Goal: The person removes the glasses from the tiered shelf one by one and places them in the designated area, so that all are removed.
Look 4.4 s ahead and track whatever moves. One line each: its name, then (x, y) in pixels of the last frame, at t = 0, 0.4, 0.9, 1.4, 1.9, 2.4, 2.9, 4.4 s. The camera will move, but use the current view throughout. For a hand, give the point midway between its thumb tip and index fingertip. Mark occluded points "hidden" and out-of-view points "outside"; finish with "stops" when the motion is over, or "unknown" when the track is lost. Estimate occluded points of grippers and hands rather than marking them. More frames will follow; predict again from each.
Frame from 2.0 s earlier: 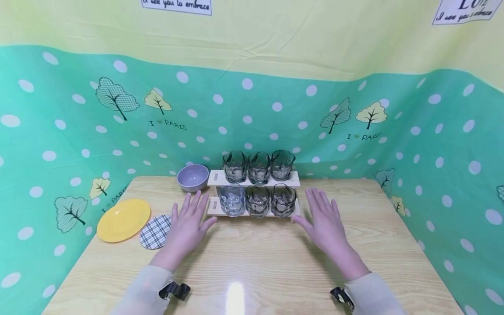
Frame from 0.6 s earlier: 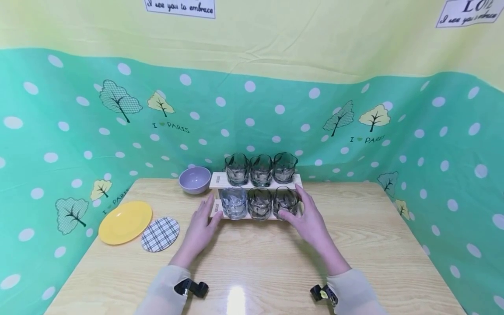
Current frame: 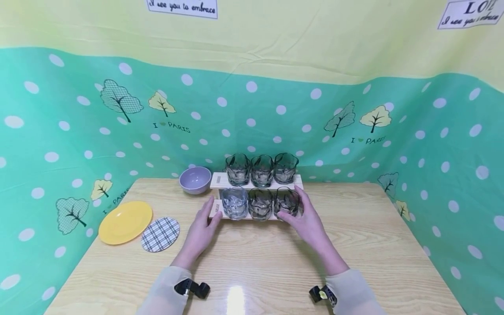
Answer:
smoky brown glass tumbler: (287, 202) (286, 204) (285, 204) (287, 205) (294, 203) (311, 197) (324, 191) (321, 193)
right hand: (286, 199) (286, 200) (284, 203) (285, 206) (294, 202) (311, 195) (325, 190) (322, 192)

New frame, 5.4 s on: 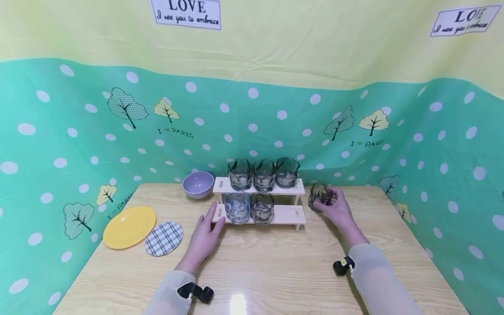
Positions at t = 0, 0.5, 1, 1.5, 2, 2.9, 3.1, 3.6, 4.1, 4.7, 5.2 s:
right hand: (321, 196) (322, 196) (328, 193) (322, 189) (305, 191) (273, 199) (270, 201) (264, 207) (263, 207) stops

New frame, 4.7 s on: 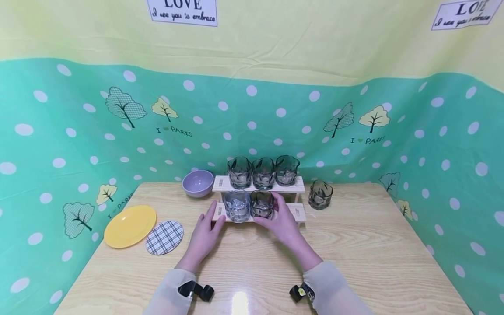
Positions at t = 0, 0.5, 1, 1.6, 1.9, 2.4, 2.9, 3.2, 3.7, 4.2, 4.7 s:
smoky brown glass tumbler: (261, 206) (262, 205) (264, 206) (280, 206) (294, 204) (315, 201) (335, 198) (346, 195) (350, 192) (349, 193) (346, 196)
right hand: (260, 206) (260, 206) (262, 207) (279, 207) (294, 205) (315, 201) (334, 199) (346, 196) (353, 192) (351, 193) (347, 197)

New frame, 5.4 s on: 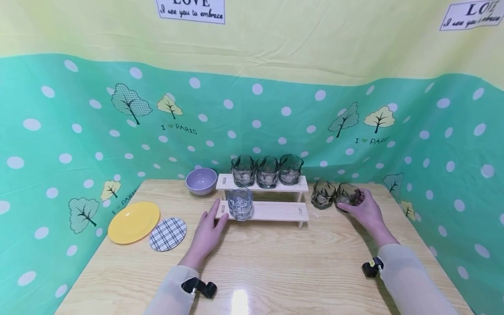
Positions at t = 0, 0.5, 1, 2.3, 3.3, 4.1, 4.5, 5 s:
right hand: (349, 197) (349, 198) (352, 193) (296, 194) (250, 202) (239, 201) stops

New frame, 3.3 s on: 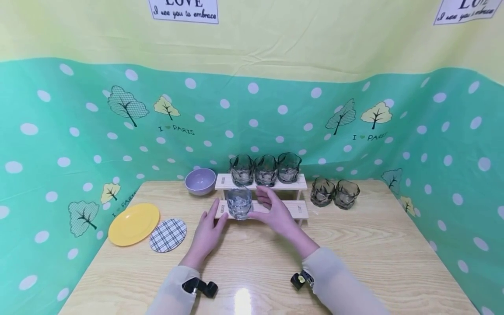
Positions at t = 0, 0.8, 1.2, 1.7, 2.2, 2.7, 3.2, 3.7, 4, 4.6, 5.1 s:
clear bluish glass tumbler: (239, 204) (239, 204) (239, 203) (239, 203) (240, 203) (248, 205) (265, 205) (289, 205) (303, 204) (339, 204) (365, 200)
right hand: (249, 201) (238, 201) (238, 200) (237, 201) (237, 203) (245, 205) (262, 204) (287, 202) (303, 202) (339, 200) (365, 197)

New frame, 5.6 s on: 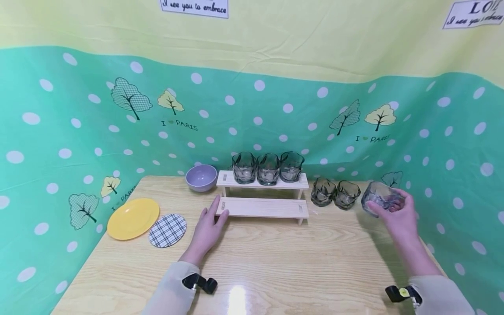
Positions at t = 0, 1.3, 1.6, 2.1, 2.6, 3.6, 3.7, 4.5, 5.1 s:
right hand: (382, 195) (377, 196) (375, 196) (374, 195) (379, 184) (324, 163) (317, 162) (294, 162) (292, 161)

